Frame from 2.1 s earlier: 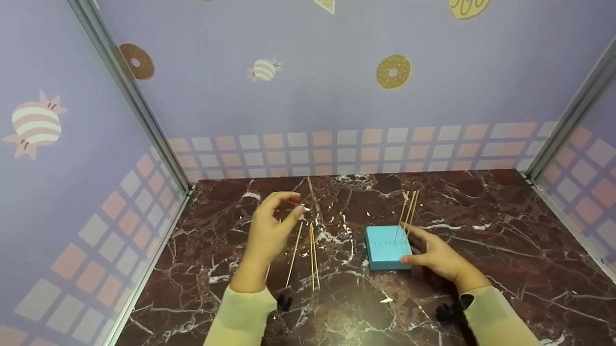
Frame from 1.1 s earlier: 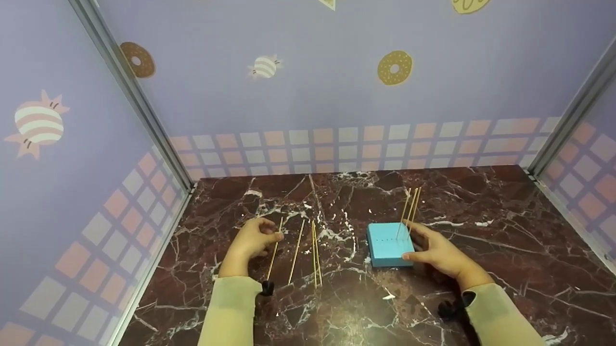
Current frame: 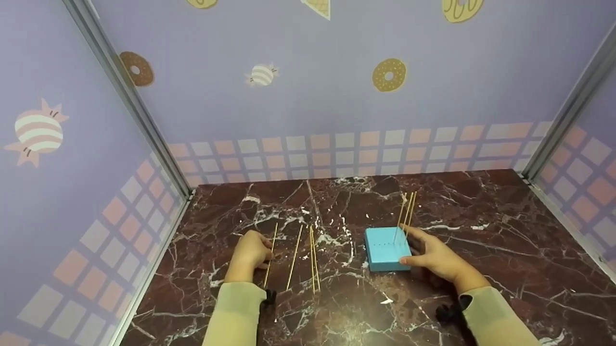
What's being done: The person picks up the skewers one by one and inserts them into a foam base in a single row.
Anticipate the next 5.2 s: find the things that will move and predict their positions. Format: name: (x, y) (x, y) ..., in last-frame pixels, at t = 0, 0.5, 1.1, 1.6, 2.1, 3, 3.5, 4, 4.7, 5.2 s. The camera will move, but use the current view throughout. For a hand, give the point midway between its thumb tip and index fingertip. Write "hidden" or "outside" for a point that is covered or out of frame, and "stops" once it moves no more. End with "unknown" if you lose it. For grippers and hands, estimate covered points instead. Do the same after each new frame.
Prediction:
thin bamboo skewer: (270, 256) (273, 244) (286, 224) (302, 205) (322, 202) (362, 200) (377, 205) (388, 212) (395, 216) (395, 219)
left hand: (269, 247) (269, 237) (284, 221) (300, 203) (322, 196) (361, 196) (375, 201) (386, 209) (393, 213) (392, 218)

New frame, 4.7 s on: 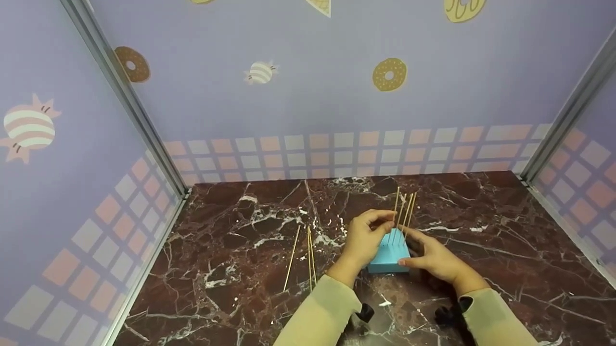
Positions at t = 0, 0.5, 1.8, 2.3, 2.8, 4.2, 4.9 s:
left hand: (392, 214) (391, 219) (390, 220) (383, 220) (348, 212) (289, 251) (286, 253)

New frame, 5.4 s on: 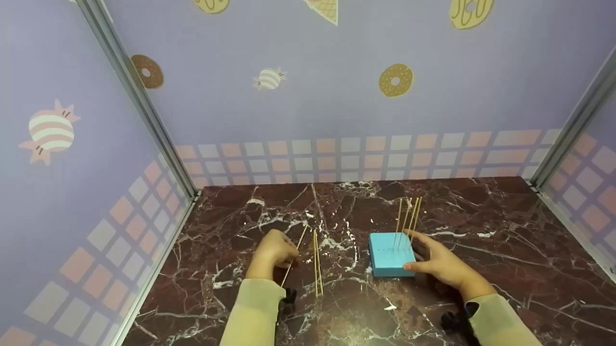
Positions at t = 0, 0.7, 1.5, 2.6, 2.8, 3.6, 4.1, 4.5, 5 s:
thin bamboo skewer: (295, 256) (307, 237) (322, 219) (359, 207) (364, 207) (387, 212) (390, 215) (393, 217) (393, 220)
left hand: (291, 251) (303, 232) (322, 215) (358, 202) (364, 202) (386, 208) (389, 212) (391, 215) (391, 218)

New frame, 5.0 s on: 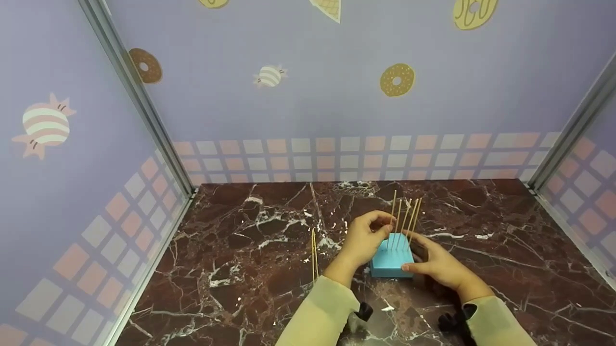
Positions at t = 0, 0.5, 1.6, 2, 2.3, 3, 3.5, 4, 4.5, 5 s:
left hand: (390, 219) (390, 224) (389, 226) (385, 217) (366, 208) (319, 208) (306, 234) (306, 240) (307, 243) (304, 245)

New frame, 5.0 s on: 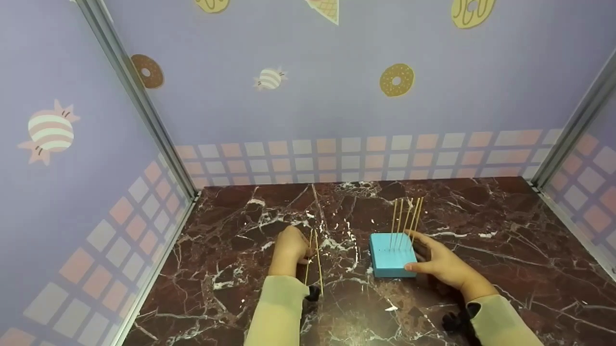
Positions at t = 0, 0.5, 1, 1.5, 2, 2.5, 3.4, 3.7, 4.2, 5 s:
thin bamboo skewer: (308, 259) (303, 253) (305, 234) (319, 211) (332, 206) (345, 206) (376, 211) (380, 212) (386, 217) (388, 221)
left hand: (307, 246) (304, 241) (307, 221) (318, 199) (331, 197) (344, 199) (376, 198) (379, 200) (385, 203) (387, 207)

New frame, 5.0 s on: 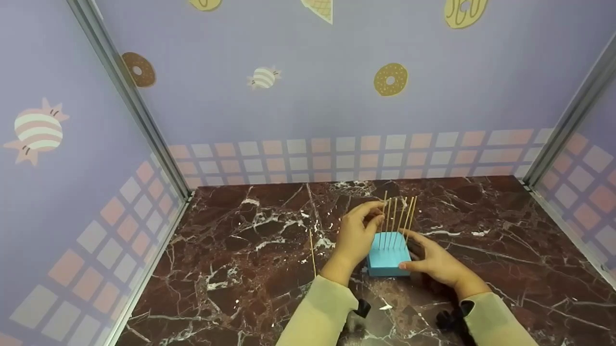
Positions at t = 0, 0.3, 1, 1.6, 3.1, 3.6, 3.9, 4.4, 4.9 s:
thin bamboo skewer: (314, 260) (314, 260) (314, 260) (314, 260) (314, 260) (316, 263) (314, 262) (312, 262) (320, 247)
left hand: (381, 206) (380, 208) (381, 212) (380, 213) (315, 233) (313, 247) (312, 246) (308, 248) (318, 231)

